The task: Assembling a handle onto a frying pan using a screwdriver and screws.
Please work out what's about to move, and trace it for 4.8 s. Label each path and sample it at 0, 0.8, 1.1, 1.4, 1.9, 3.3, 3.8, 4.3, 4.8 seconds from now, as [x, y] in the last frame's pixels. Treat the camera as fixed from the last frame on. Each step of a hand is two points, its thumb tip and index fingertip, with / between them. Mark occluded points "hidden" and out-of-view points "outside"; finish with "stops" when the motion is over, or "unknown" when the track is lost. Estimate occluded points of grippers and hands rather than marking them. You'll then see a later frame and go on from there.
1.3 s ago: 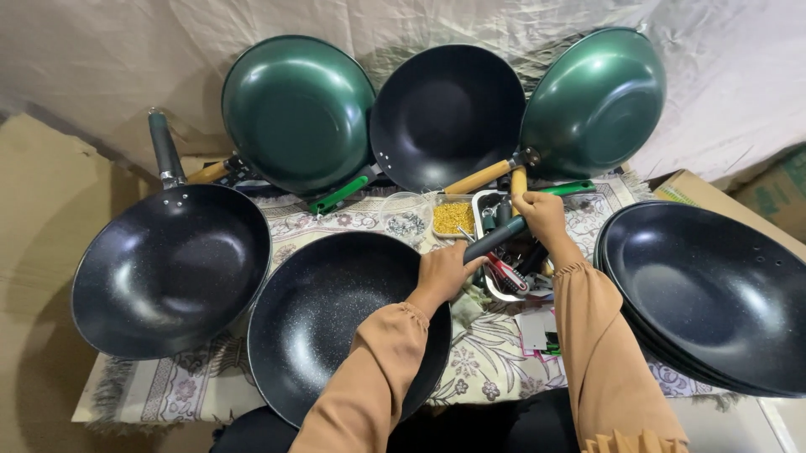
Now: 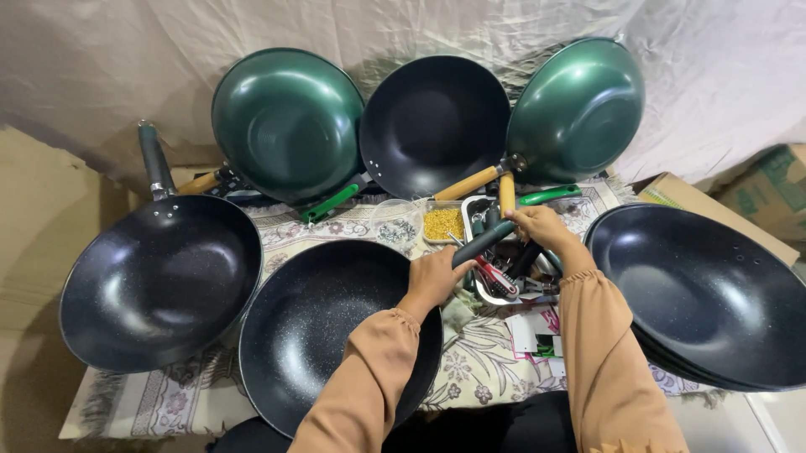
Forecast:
left hand: [475, 262]/[452, 263] [474, 260]/[450, 263] [473, 260]/[449, 263] [474, 259]/[450, 263] [473, 259]/[450, 262] [466, 259]/[450, 256] [443, 272]/[436, 259] stops
right hand: [507, 213]/[515, 231] [504, 208]/[511, 230] [508, 211]/[514, 229] [506, 210]/[514, 228] [506, 210]/[509, 214] stops

